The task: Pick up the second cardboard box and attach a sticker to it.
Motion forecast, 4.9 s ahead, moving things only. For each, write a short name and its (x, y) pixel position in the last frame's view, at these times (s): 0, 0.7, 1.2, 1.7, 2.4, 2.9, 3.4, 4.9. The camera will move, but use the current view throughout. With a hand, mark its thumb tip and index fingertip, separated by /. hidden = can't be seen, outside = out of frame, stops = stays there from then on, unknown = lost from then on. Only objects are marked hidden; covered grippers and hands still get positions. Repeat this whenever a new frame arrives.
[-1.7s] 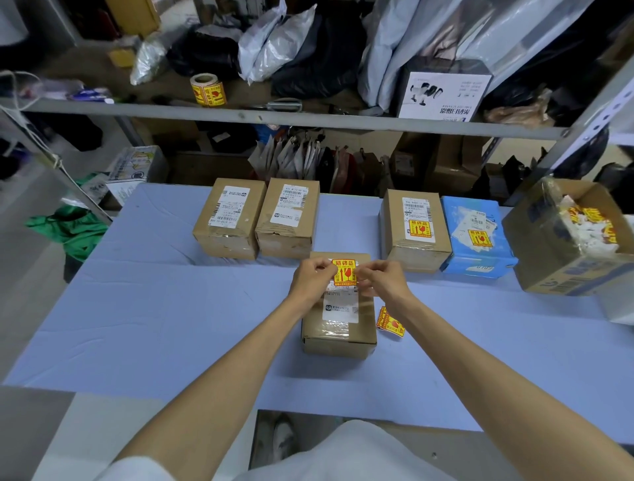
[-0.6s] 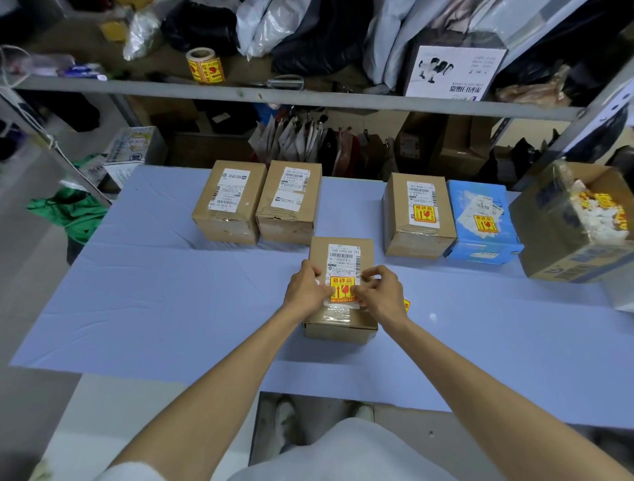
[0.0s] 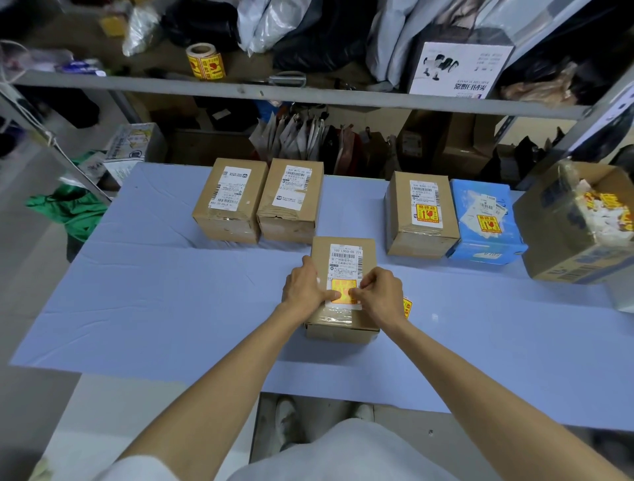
white sticker backing paper: hidden (324, 284) (325, 255) (354, 245) (378, 242) (428, 238) hidden hidden
left hand: (340, 294)/(315, 273) (337, 292)/(337, 285) (327, 258)/(332, 257) (355, 251)/(352, 245) (377, 238)/(379, 235) (426, 234)/(442, 236) (517, 231)/(520, 231) (331, 264)/(333, 246)
right hand: (350, 292)/(363, 289) (339, 299)/(346, 287) (339, 263)/(339, 241) (358, 242)/(355, 240) (373, 241)/(380, 239) (429, 236)/(429, 237) (553, 250)/(547, 244) (373, 270)/(378, 263)

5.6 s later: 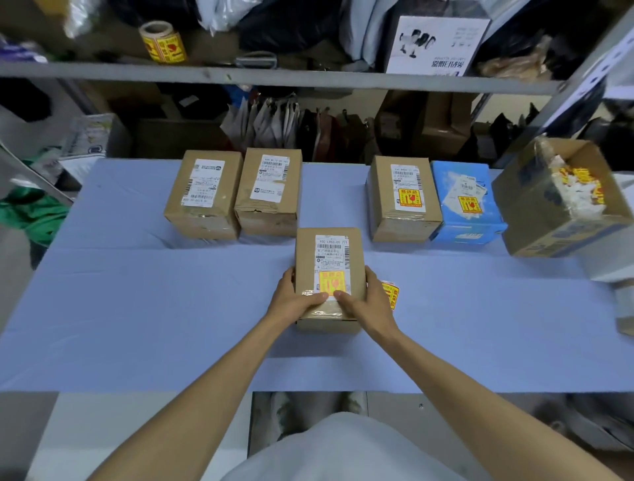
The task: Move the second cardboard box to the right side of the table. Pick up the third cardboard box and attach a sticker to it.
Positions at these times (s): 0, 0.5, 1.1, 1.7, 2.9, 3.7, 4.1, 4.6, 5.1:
brown cardboard box with white shipping label: (330, 278) (343, 221) (339, 192) (333, 190) (341, 191) stops
brown cardboard box with creased end: (268, 190) (268, 190) (268, 190) (267, 187) (271, 197) (318, 275) (332, 273) stops
yellow and red fragile sticker: (332, 282) (344, 219) (341, 191) (334, 190) (342, 192) stops
left hand: (326, 295)/(301, 266) (340, 232)/(320, 214) (335, 202)/(321, 183) (291, 184)/(295, 173) (261, 205)/(249, 182) (314, 290)/(295, 258) (326, 287)/(308, 253) stops
right hand: (336, 291)/(351, 270) (352, 225)/(365, 208) (351, 197)/(358, 181) (342, 197)/(341, 180) (273, 203)/(292, 180) (329, 289)/(341, 252) (343, 286)/(360, 251) (396, 270)/(398, 266) (388, 289)/(390, 283)

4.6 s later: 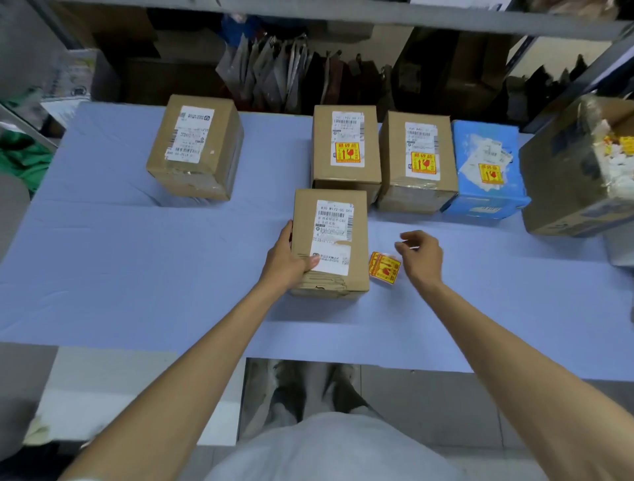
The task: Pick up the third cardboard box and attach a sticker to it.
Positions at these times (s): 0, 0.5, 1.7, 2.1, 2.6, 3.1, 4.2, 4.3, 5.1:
brown cardboard box with creased end: (330, 243) (329, 243) (328, 259) stops
yellow and red fragile sticker: (384, 268) (382, 269) (341, 206) (341, 202) (348, 209) (354, 213) (344, 212) (343, 211) (344, 207)
left hand: (319, 258)/(301, 220) (318, 258)/(299, 220) (335, 209)/(332, 203) (339, 213)/(343, 206) (333, 203)/(331, 203) (335, 214)/(340, 220) (338, 207)/(347, 212) (338, 207)/(345, 210) (345, 204)/(346, 206)
right hand: (400, 243)/(402, 239) (389, 262)/(392, 256) (351, 209)/(353, 209) (343, 206)/(344, 207) (346, 211)/(344, 208) (352, 210)/(353, 204) (349, 208)/(340, 205) (348, 208)/(340, 204) (341, 206)/(341, 202)

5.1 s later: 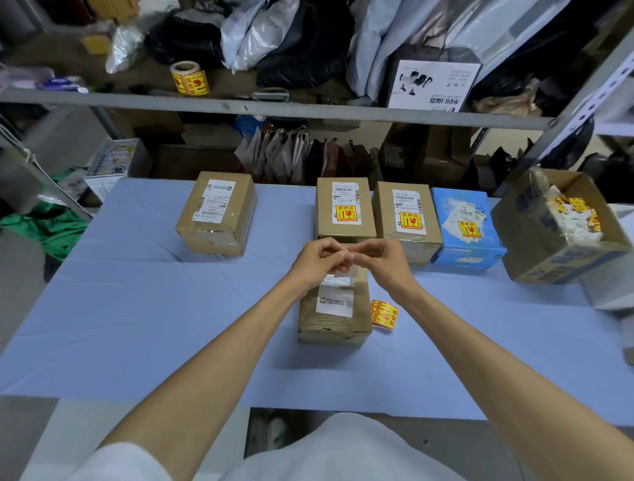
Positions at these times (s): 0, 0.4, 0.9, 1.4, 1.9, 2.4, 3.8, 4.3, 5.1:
yellow and red fragile sticker: (348, 252) (350, 255) (348, 254) (355, 250) (360, 254) (357, 257) (344, 265) (340, 284) (336, 299)
white sticker backing paper: hidden hidden (340, 264) (339, 265) (330, 261) hidden (320, 261) (316, 277) hidden
left hand: (348, 251)/(349, 253) (350, 240)/(351, 253) (340, 252)/(344, 253) (343, 253)/(342, 253) (328, 248)/(329, 263) (327, 256)/(342, 257) (335, 257)/(335, 257) (330, 279)/(328, 276) (327, 297)/(315, 284)
right hand: (345, 252)/(344, 249) (350, 248)/(345, 248) (356, 245)/(351, 244) (368, 244)/(363, 243) (376, 244)/(370, 245) (372, 249)/(365, 249) (354, 261)/(357, 256) (348, 281)/(362, 267) (349, 297)/(357, 285)

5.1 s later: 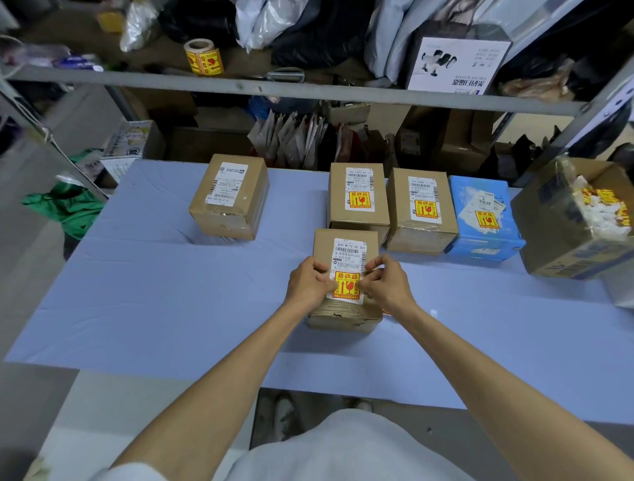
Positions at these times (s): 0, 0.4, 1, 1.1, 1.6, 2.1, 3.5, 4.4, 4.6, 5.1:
white sticker backing paper: hidden hidden hidden hidden hidden hidden (349, 239) (362, 237) (368, 237) (390, 235)
left hand: (338, 283)/(325, 269) (339, 286)/(325, 272) (344, 282)/(324, 274) (339, 282)/(323, 273) (339, 293)/(336, 279) (326, 284)/(329, 269) (346, 235)/(353, 233) (364, 235)/(363, 232) (371, 238)/(370, 235) (390, 236)/(394, 231)
right hand: (360, 284)/(369, 272) (361, 283)/(367, 273) (360, 287)/(366, 277) (358, 287)/(362, 278) (355, 284)/(355, 272) (359, 275)/(353, 271) (351, 233)/(351, 231) (357, 240)/(362, 243) (363, 239)/(367, 242) (390, 232)/(385, 236)

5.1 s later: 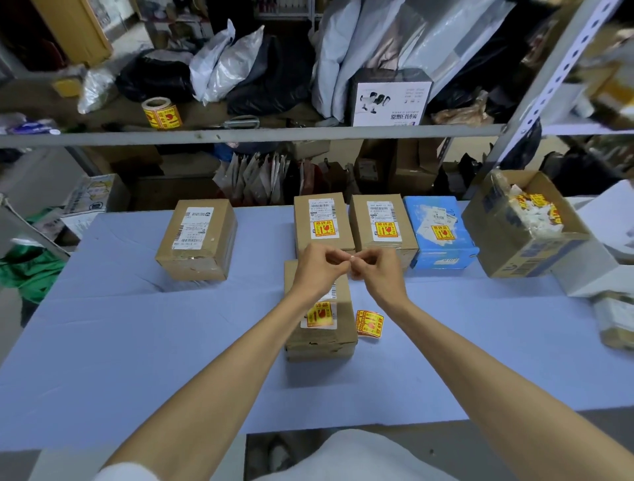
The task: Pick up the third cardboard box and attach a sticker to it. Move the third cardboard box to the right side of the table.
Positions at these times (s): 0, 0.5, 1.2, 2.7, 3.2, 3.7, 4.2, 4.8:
brown cardboard box with creased end: (320, 314) (320, 314) (320, 314) (316, 308) (318, 306) (303, 307) (264, 289) (246, 275)
yellow and red fragile sticker: (319, 314) (319, 314) (319, 314) (319, 314) (318, 313) (301, 315) (258, 291) (242, 270)
left hand: (351, 260)/(354, 255) (389, 252)/(399, 248) (515, 219)/(510, 210) (330, 275)/(317, 257) (314, 312)/(293, 287) (298, 319)/(271, 290) (252, 297)/(233, 272) (232, 279)/(210, 260)
right hand: (351, 256)/(348, 260) (404, 252)/(408, 259) (540, 234)/(547, 231) (354, 271)/(358, 258) (333, 311)/(343, 286) (307, 316)/(324, 278) (269, 297)/(280, 279) (249, 272)/(263, 254)

